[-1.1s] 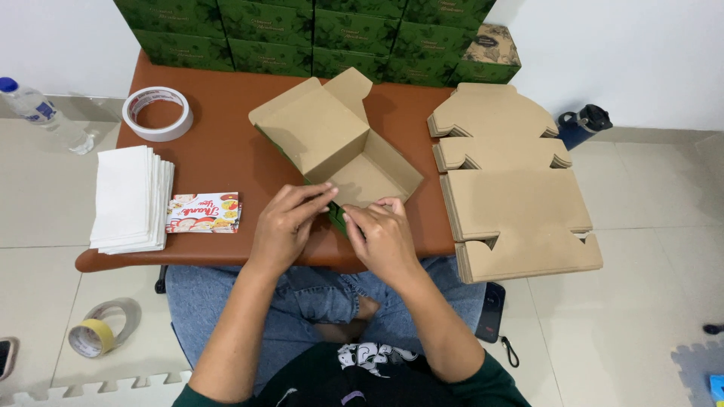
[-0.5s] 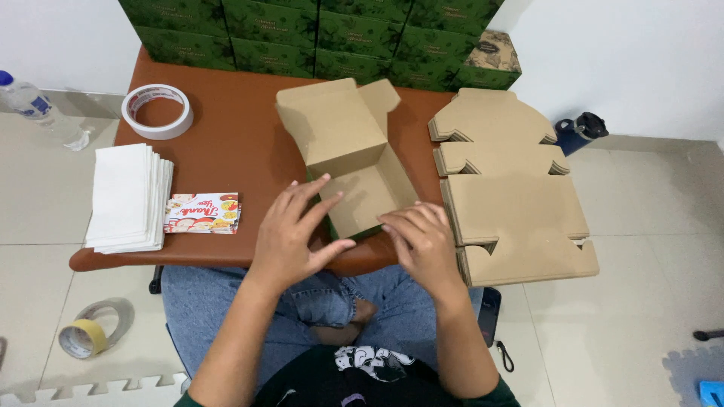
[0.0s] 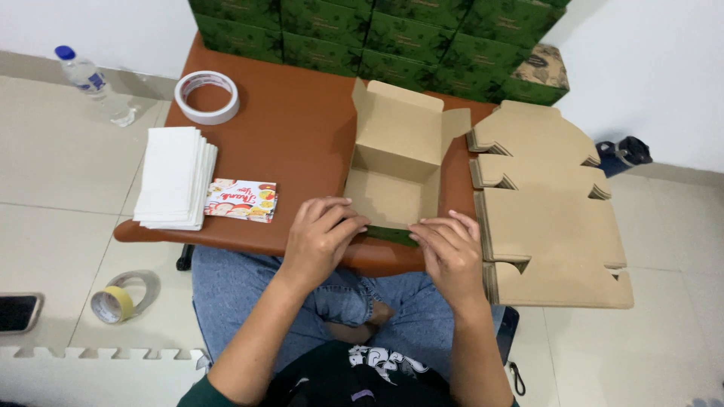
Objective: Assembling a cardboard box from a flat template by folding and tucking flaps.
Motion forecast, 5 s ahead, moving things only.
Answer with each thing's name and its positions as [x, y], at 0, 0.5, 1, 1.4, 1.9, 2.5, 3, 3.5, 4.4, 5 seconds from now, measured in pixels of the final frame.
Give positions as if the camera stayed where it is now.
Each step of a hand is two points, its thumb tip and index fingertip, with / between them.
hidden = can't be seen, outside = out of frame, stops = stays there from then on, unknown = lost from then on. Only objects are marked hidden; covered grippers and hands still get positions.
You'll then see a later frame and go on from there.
green and kraft cardboard box: [396, 173] [395, 168] [395, 168] [395, 168] [395, 168] [395, 168] [395, 168] [395, 168] [402, 173] [398, 156]
thank-you card: [242, 198] [242, 198] [238, 186] [240, 179] [282, 194] [375, 196] [392, 192] [400, 206] stops
left hand: [365, 223]/[368, 221] [263, 232]/[244, 206] [257, 239]/[238, 213] [257, 237]/[240, 215] [275, 221]/[272, 220] [342, 182]/[345, 159] [370, 169]/[378, 169] [379, 188]/[381, 189] [365, 231]/[368, 203] [371, 75]/[358, 88]
right hand: [413, 233]/[409, 228] [301, 226]/[286, 216] [253, 192]/[258, 184] [256, 181]/[252, 169] [285, 204]/[294, 185] [406, 204]/[411, 184] [414, 199]/[412, 186] [415, 198]/[413, 194] [425, 232]/[432, 206] [485, 100]/[471, 102]

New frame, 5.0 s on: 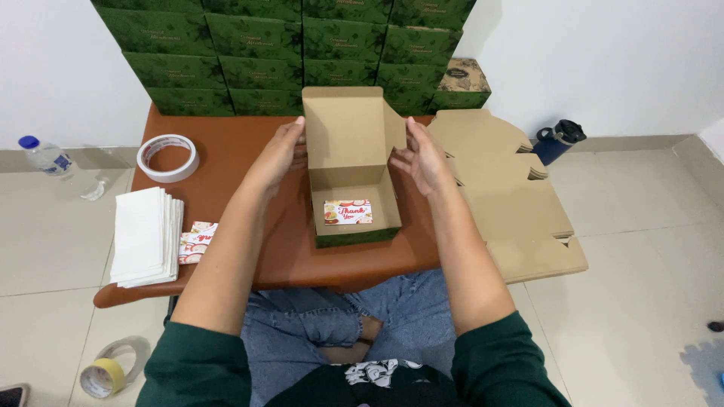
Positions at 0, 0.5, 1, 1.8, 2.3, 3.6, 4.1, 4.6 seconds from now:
green and kraft cardboard box: [351, 177] [359, 192] [363, 206] [360, 202] [360, 203] [433, 149] [507, 72] [491, 56]
left hand: [306, 113]/[301, 125] [323, 180]/[309, 146] [319, 226]/[324, 183] [337, 232]/[342, 209] [335, 233]/[342, 212] [382, 192]/[378, 157] [468, 97]/[465, 71] [454, 85]/[467, 57]
right hand: [413, 113]/[406, 116] [403, 163]/[405, 140] [397, 215]/[396, 182] [397, 225]/[394, 205] [398, 225]/[392, 210] [467, 186]/[471, 159] [534, 100]/[539, 73] [518, 77]/[522, 50]

